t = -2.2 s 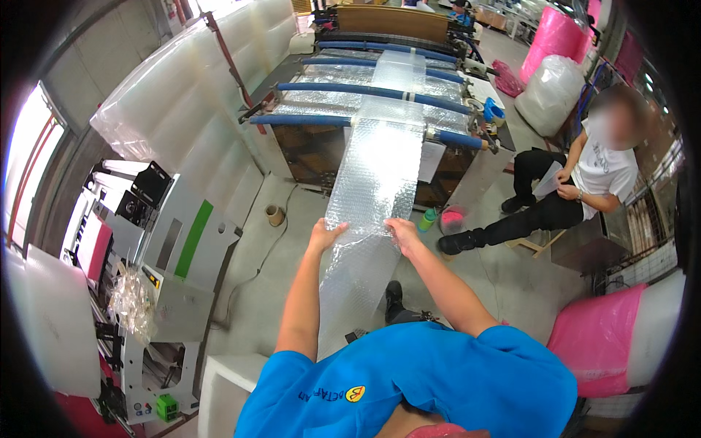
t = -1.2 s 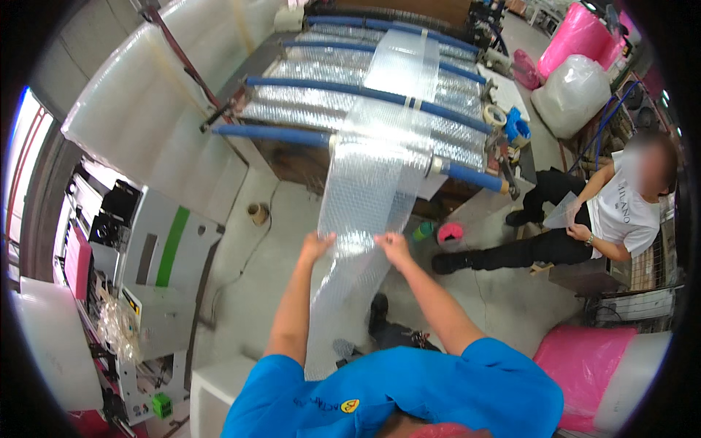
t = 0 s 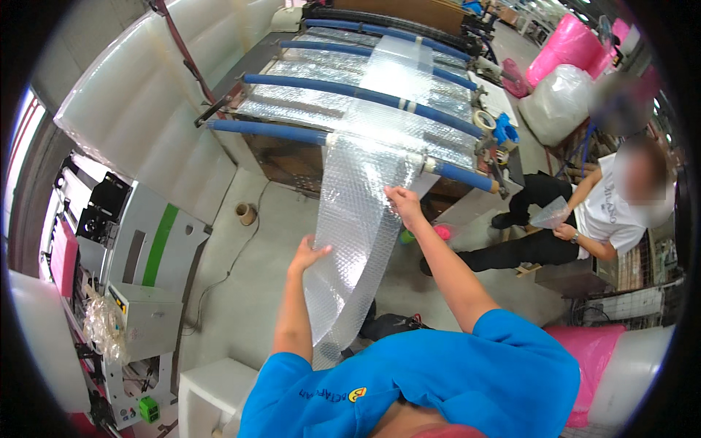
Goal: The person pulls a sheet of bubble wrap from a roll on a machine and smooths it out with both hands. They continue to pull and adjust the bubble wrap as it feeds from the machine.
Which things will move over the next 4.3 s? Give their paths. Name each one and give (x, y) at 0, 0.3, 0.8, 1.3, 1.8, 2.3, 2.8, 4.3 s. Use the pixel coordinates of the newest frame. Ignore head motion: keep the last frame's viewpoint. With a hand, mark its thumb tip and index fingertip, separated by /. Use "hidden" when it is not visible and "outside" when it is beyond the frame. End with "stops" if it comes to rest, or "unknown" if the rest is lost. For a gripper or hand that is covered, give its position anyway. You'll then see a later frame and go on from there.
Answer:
long clear bubble wrap sheet: (359, 208) (359, 214) (347, 246) (346, 241) (360, 210) (359, 203) (358, 211) (343, 257)
left hand: (329, 249)/(314, 235) (308, 256)/(305, 260) (304, 296)/(289, 289) (290, 295)/(287, 296) (306, 246)/(303, 249) (324, 225)/(316, 228) (308, 295)/(292, 293) (300, 323)/(290, 317)
right hand: (388, 189)/(386, 197) (387, 219)/(384, 218) (353, 309)/(350, 312) (345, 322)/(345, 320) (362, 270)/(365, 272) (372, 233)/(375, 232) (348, 304)/(349, 303) (349, 326)/(354, 328)

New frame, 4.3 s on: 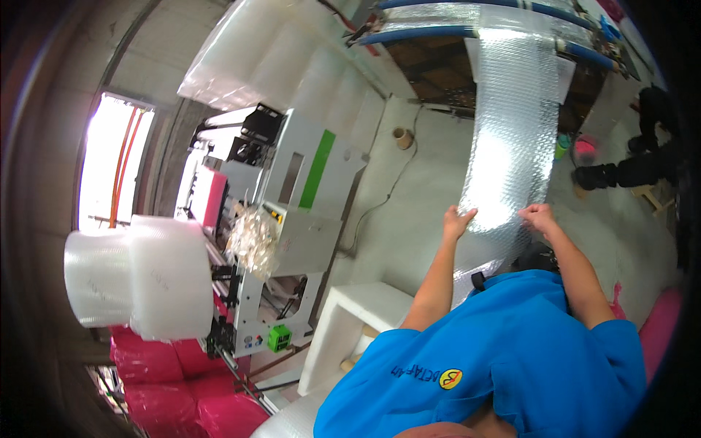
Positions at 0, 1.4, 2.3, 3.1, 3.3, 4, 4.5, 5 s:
long clear bubble wrap sheet: (509, 137) (512, 84) (512, 120) (517, 100) (513, 96) (513, 84) (512, 114) (514, 127)
left hand: (473, 210)/(461, 209) (488, 160)/(478, 169) (476, 188)/(460, 181) (471, 190)/(466, 195) (474, 165)/(468, 175) (496, 141)/(479, 144) (470, 184)/(458, 186) (457, 176)/(453, 185)
right hand: (521, 212)/(524, 215) (533, 124)/(535, 127) (521, 196)/(523, 200) (519, 202)/(527, 206) (523, 174)/(530, 178) (531, 130)/(535, 128) (515, 197)/(519, 199) (522, 191)/(522, 194)

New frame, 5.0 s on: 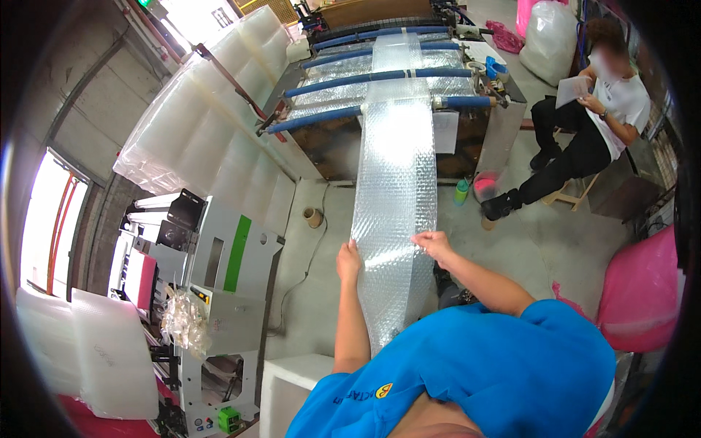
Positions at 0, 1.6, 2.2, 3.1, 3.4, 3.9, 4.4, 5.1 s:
long clear bubble wrap sheet: (396, 186) (401, 155) (401, 169) (397, 180) (399, 170) (402, 162) stops
left hand: (353, 241)/(352, 249) (370, 188)/(370, 197) (383, 243)/(367, 249) (364, 242)/(358, 247) (370, 245)/(365, 251) (377, 254)/(374, 263) (376, 206)/(373, 216) (389, 201)/(370, 206)
right hand: (412, 238)/(414, 241) (418, 182)/(421, 185) (419, 242)/(422, 243) (414, 240)/(423, 244) (416, 244)/(424, 247) (421, 255)/(427, 258) (420, 205)/(425, 208) (417, 203)/(421, 203)

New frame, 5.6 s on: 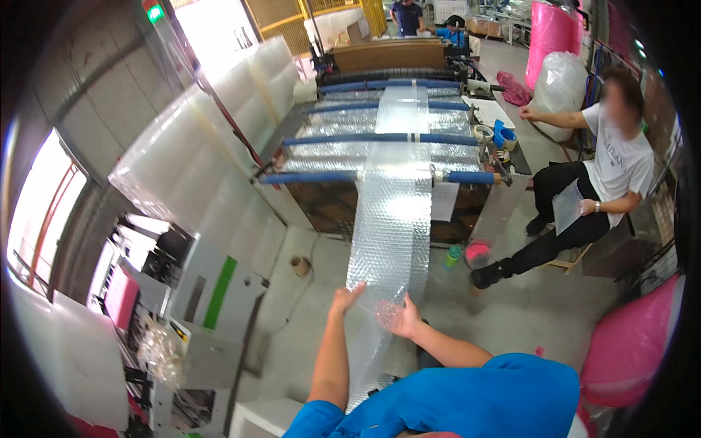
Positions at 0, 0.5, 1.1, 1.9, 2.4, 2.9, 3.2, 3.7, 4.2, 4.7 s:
long clear bubble wrap sheet: (391, 235) (394, 250) (389, 249) (395, 231) (400, 226) (393, 235) (384, 251) (387, 256) (395, 245) (400, 224)
left hand: (366, 284)/(355, 290) (369, 307)/(357, 309) (359, 324)/(347, 322) (361, 268)/(352, 276) (375, 280)/(360, 282) (356, 308)/(345, 312) (342, 308)/(334, 310) (341, 306)/(340, 313) (353, 312)/(348, 317) (364, 277)/(359, 285)
right hand: (403, 293)/(385, 300) (377, 311)/(362, 314) (391, 325)/(393, 324) (414, 257)/(410, 254) (418, 246)/(414, 242) (403, 299)/(400, 300) (395, 306)/(395, 306) (393, 314)/(397, 315) (399, 319)/(405, 318) (408, 281)/(412, 280)

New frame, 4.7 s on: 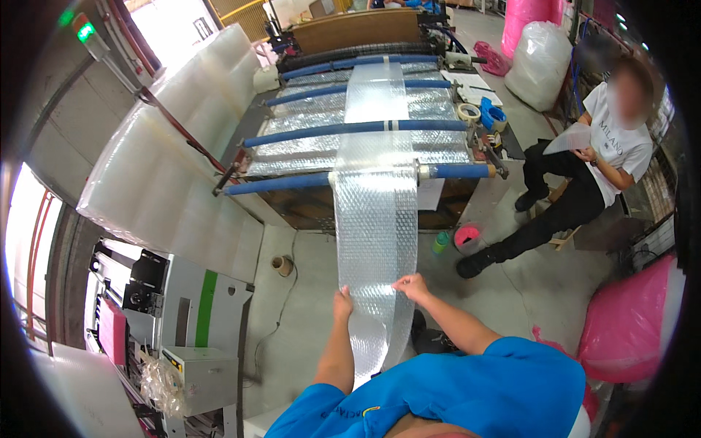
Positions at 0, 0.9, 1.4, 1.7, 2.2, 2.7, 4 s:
long clear bubble wrap sheet: (377, 224) (370, 235) (371, 264) (367, 268) (376, 247) (377, 216) (369, 223)
left hand: (346, 287)/(342, 293) (355, 287)/(333, 282) (350, 314)/(334, 308) (341, 319)/(322, 312) (343, 321)/(339, 324) (351, 310)/(345, 316) (350, 279)/(341, 280)
right hand: (394, 287)/(398, 285) (380, 315)/(385, 311) (390, 307)/(395, 306) (388, 309)/(392, 307) (394, 307)/(399, 308) (396, 301)/(401, 301) (382, 303)/(387, 303)

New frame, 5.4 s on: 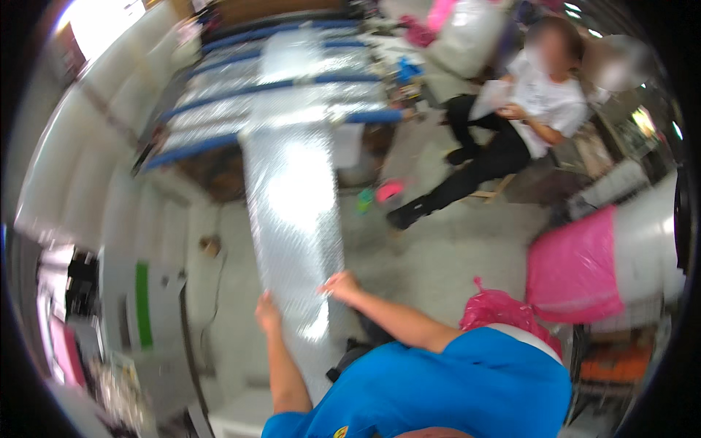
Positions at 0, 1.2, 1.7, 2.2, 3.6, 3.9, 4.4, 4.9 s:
long clear bubble wrap sheet: (294, 208) (291, 172) (290, 218) (291, 247) (297, 190) (292, 190) (289, 208) (285, 242)
left hand: (268, 297)/(269, 298) (271, 224)/(257, 233) (285, 317)/(270, 317) (264, 326)/(260, 327) (273, 260)/(269, 268) (265, 237)/(263, 249) (291, 295)/(275, 298) (281, 320)/(265, 314)
right hand: (320, 291)/(330, 291) (311, 217)/(317, 218) (325, 294)/(329, 292) (324, 303)/(329, 304) (322, 245)/(327, 247) (317, 215)/(323, 217) (325, 289)/(332, 290) (320, 303)/(324, 305)

